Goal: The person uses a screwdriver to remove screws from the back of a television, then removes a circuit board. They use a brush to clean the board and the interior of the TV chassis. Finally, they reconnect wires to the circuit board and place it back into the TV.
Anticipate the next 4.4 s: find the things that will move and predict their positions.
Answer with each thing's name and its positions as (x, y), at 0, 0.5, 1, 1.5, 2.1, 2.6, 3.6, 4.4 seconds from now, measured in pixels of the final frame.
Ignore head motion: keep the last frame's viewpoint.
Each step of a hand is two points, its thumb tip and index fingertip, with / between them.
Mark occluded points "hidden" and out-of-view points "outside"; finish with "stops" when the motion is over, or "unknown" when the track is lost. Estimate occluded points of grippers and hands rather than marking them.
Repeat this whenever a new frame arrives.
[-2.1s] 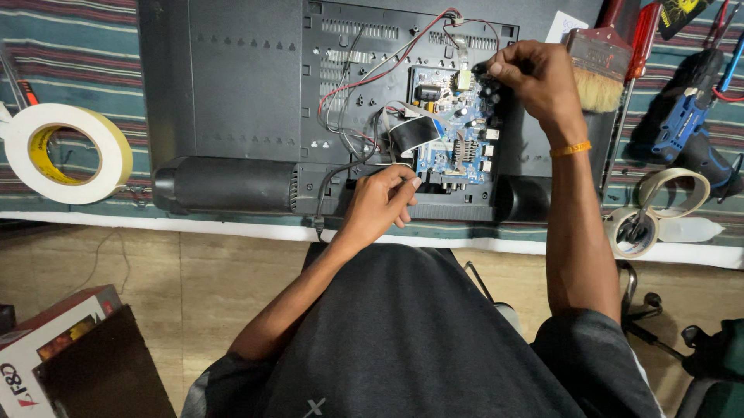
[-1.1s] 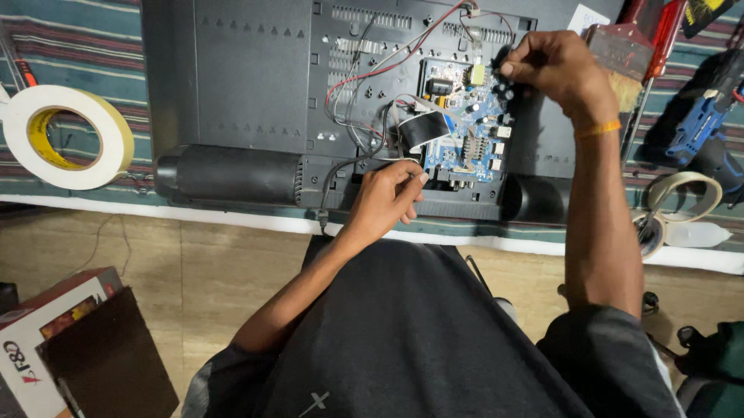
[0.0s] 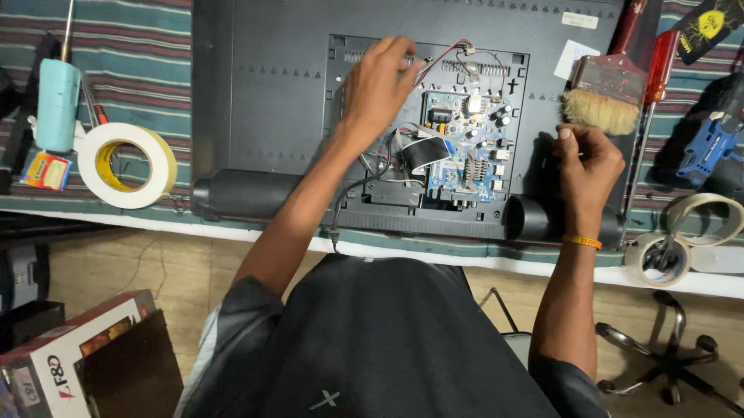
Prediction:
red and black wire: (421, 74) (450, 63) (484, 130) (460, 135) (415, 133) (398, 126) (402, 125) (406, 122)
grey wire: hidden hidden hidden (461, 127) (416, 123) (402, 121) stops
left hand: (422, 65)/(413, 52) (449, 66)/(447, 59) (475, 133)/(474, 127) (465, 114)/(462, 102) (390, 82)/(387, 80) (345, 102)/(341, 99) (347, 242)/(333, 251) (369, 101)/(357, 97)
right hand: (564, 129)/(563, 129) (572, 123)/(573, 114) (506, 138)/(509, 123) (502, 144)/(501, 133) (501, 146)/(501, 136) (503, 145)/(502, 131) (394, 255)/(393, 242) (399, 250)/(398, 238)

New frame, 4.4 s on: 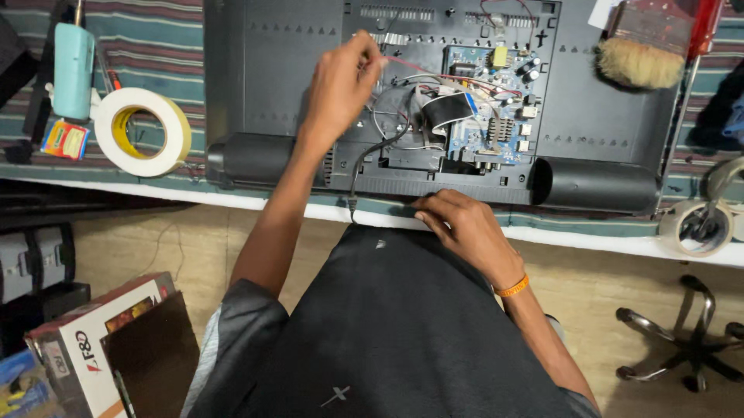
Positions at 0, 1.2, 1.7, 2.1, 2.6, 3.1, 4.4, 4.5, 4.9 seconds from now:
red and black wire: (428, 73) (465, 76) stops
grey wire: (428, 78) (433, 38) (435, 51) stops
black flat ribbon cable: (448, 109) (448, 109) (455, 113) (436, 119) (438, 118) (433, 127) stops
left hand: (386, 61)/(374, 58) (417, 36)/(401, 30) (451, 137)/(450, 96) (420, 137)/(436, 108) (436, 129)/(434, 107) (438, 124)/(431, 123) stops
right hand: (418, 218)/(417, 206) (418, 210)/(419, 200) (421, 210)/(421, 199) (443, 161)/(447, 132) (455, 154)/(452, 134) (506, 154)/(509, 142) (533, 149)/(533, 144) stops

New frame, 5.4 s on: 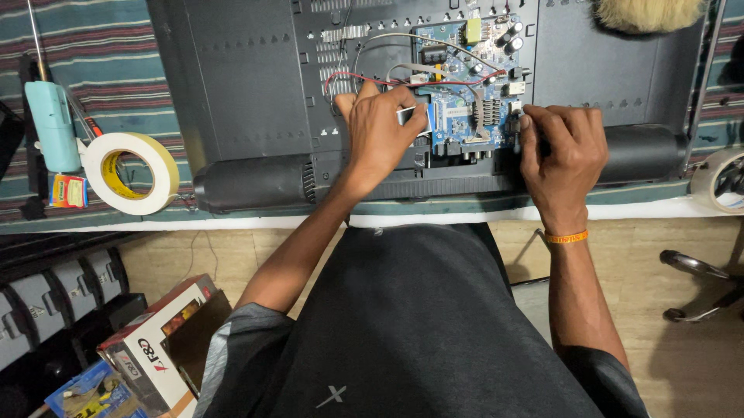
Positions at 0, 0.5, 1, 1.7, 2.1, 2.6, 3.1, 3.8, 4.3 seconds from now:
left hand: (426, 110)/(413, 112) (426, 108)/(417, 114) (426, 108)/(418, 111) (426, 109)/(419, 111) (423, 111)/(419, 112) (425, 108)/(420, 113) (428, 105)/(422, 106) (404, 107)/(403, 101) (382, 220)/(370, 219)
right hand: (529, 121)/(529, 116) (528, 119)/(527, 117) (528, 120)/(528, 117) (528, 123)/(527, 118) (528, 123)/(527, 117) (525, 121)/(526, 116) (424, 161)/(439, 125) (485, 155)/(485, 143) (411, 242)/(409, 228)

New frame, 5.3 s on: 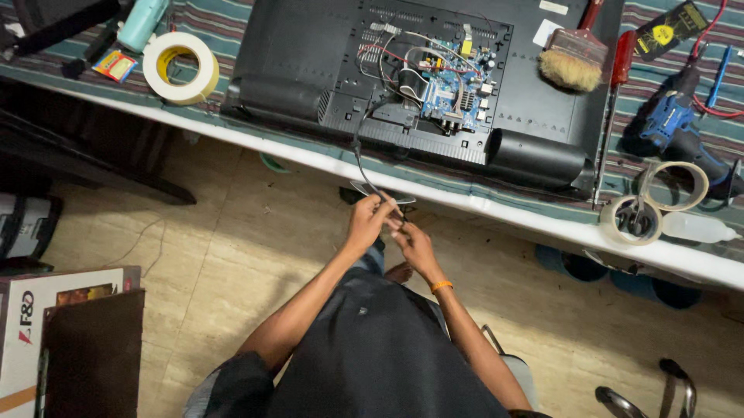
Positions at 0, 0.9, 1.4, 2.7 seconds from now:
black power cord: (381, 195) (430, 207) (533, 149) (614, 86)
left hand: (393, 200)/(397, 207) outside outside (485, 49)/(510, 72)
right hand: (386, 230)/(391, 217) (460, 309)/(462, 303) (664, 385)/(616, 369) outside

